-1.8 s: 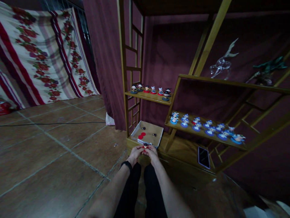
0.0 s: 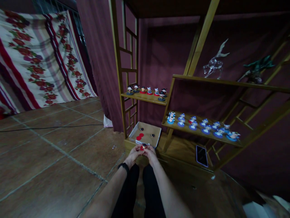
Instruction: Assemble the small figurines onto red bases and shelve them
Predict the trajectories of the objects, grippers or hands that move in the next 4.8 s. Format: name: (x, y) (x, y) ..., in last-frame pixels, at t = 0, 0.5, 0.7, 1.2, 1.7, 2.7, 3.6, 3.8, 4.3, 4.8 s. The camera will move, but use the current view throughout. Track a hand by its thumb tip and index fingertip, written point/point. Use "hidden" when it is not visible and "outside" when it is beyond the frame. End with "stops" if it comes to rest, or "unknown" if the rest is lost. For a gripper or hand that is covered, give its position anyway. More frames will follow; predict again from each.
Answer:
left hand: (145, 152)/(144, 146) (143, 151)/(142, 145) (143, 149)/(142, 146) (142, 149)/(140, 147) (143, 149)/(141, 147) (141, 149)/(139, 148) stops

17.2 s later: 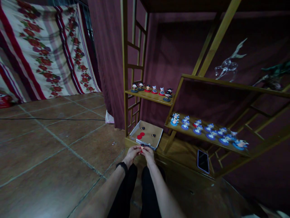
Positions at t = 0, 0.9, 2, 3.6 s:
small black-haired figurine on red base: (142, 148) (141, 146) (134, 104) (142, 90)
left hand: (143, 150)/(143, 149) (142, 151)/(141, 146) (138, 109)/(135, 105) (145, 94)/(141, 87)

